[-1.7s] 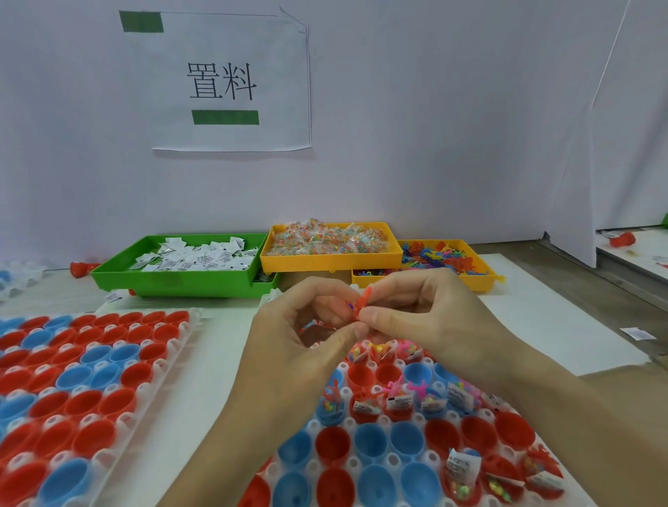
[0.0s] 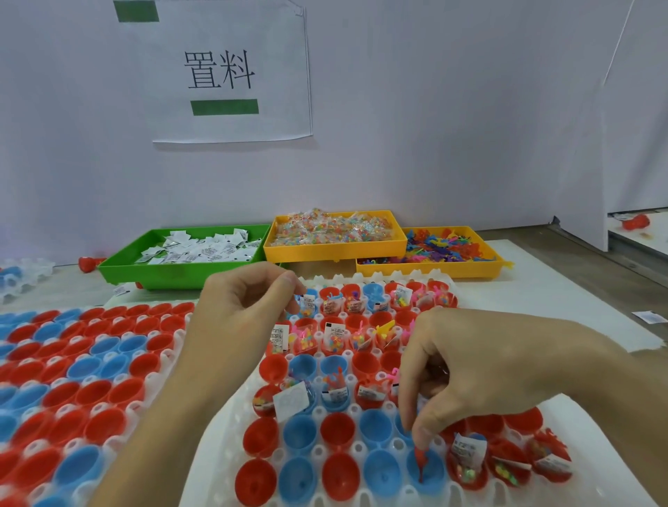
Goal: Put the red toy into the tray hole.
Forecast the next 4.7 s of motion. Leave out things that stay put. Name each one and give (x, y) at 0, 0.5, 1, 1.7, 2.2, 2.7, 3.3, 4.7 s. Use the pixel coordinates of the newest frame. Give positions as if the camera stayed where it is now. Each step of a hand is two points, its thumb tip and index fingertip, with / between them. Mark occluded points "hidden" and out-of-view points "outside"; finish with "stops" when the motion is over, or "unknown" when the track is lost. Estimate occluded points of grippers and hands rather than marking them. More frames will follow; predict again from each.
white label paper: (291, 401) (290, 401) (292, 366) (293, 360) (301, 387) (304, 400) stops
left hand: (291, 272)/(309, 292) (309, 368)/(292, 370) (304, 358)/(288, 367) (297, 355)/(308, 347) (304, 385)/(310, 380) (313, 403)/(314, 394) (318, 404)/(321, 390) (315, 408)/(311, 365)

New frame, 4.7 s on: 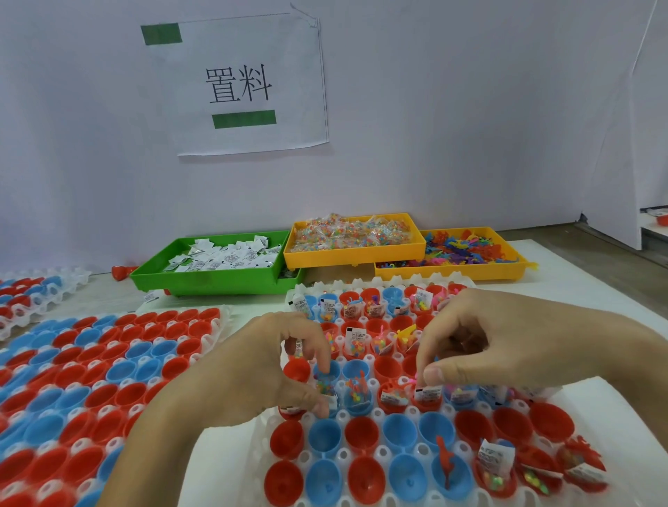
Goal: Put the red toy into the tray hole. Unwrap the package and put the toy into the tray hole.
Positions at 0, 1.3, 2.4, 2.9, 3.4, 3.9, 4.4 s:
clear packet of colorful beads: hidden hidden (393, 209) (395, 271) (393, 306) stops
left hand: (340, 412)/(334, 370) (278, 277)/(287, 298) (322, 273)/(337, 289) (399, 281)/(395, 267) (387, 306)/(407, 295) (388, 304)/(404, 291) (402, 311)/(399, 287)
right hand: (414, 373)/(422, 390) (378, 233)/(382, 227) (396, 199)/(398, 203) (406, 271)/(397, 267) (405, 301)/(396, 291) (407, 300)/(390, 293) (403, 308)/(394, 295)

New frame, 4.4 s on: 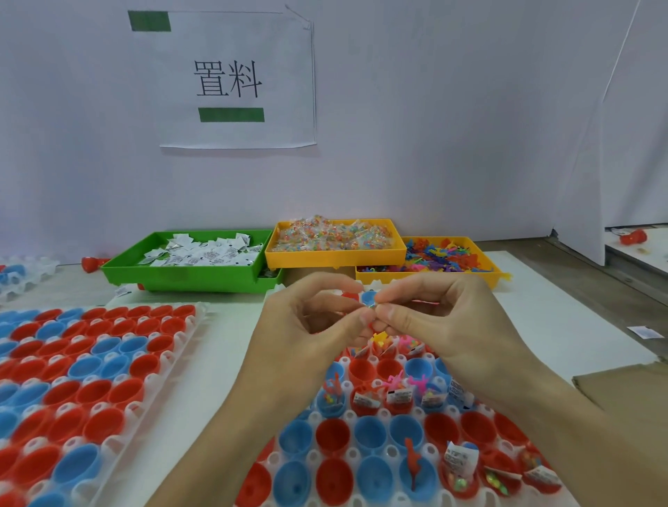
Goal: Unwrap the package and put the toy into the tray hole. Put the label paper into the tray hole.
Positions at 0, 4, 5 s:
clear packet of colorful beads: (374, 309) hidden (418, 485)
left hand: (378, 315)/(376, 291) (218, 251)/(219, 256) (342, 251)/(339, 244)
right hand: (379, 312)/(371, 299) (389, 384)/(384, 385) (400, 309)/(376, 281)

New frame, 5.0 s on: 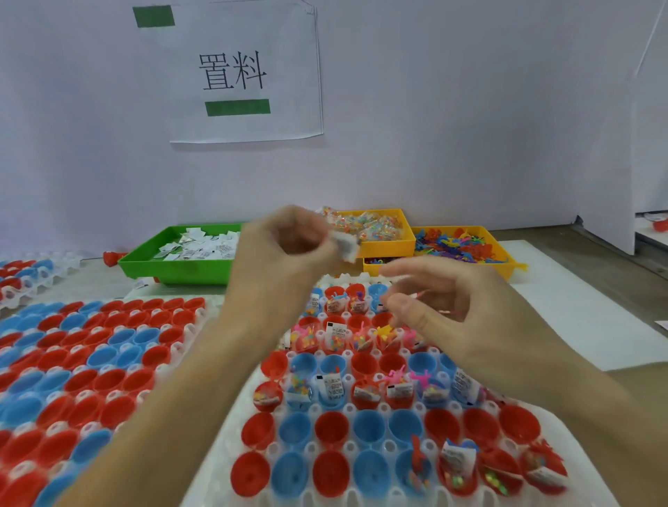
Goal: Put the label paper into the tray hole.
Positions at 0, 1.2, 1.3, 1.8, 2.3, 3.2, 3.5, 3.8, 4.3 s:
white label paper: (343, 246) hidden hidden hidden (414, 459) stops
yellow toy airplane: (521, 267) (521, 267) (521, 267) (521, 267) (521, 267) (521, 267) (521, 267) (527, 263) (537, 256)

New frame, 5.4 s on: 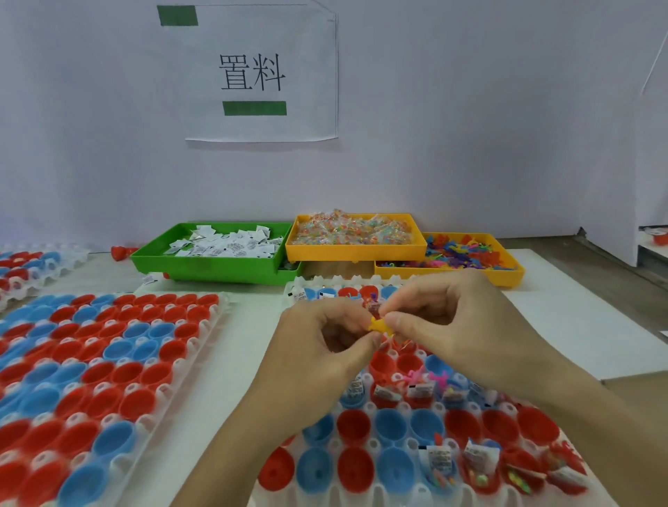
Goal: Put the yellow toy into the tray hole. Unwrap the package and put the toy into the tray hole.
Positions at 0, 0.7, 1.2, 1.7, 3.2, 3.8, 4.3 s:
yellow toy airplane: (380, 326) (389, 429) (389, 443) (390, 458) stops
clear packet of colorful beads: hidden hidden hidden hidden (382, 228) (388, 300) (383, 294)
left hand: (384, 336)/(391, 332) (348, 311)/(365, 324) (350, 313)/(369, 326) (352, 315)/(372, 328) (372, 217)/(375, 221) (398, 311)/(399, 290) (382, 302)/(388, 287)
right hand: (382, 316)/(374, 314) (381, 394)/(385, 399) unknown

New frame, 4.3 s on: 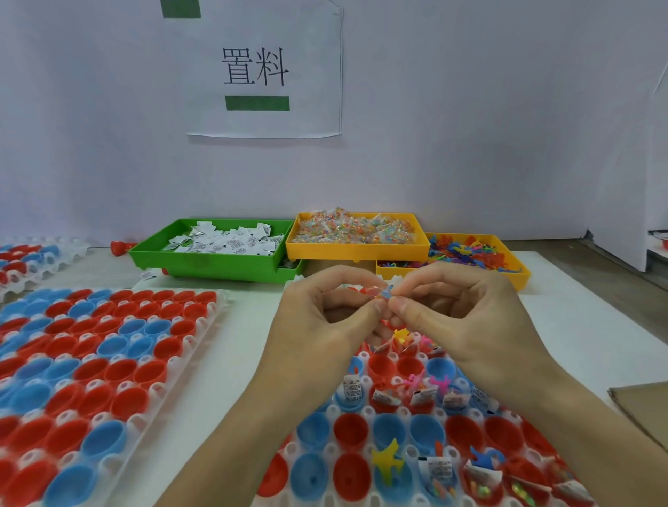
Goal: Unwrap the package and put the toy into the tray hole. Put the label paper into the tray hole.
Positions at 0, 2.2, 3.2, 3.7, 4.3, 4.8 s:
clear packet of colorful beads: (384, 295) hidden hidden (392, 472) stops

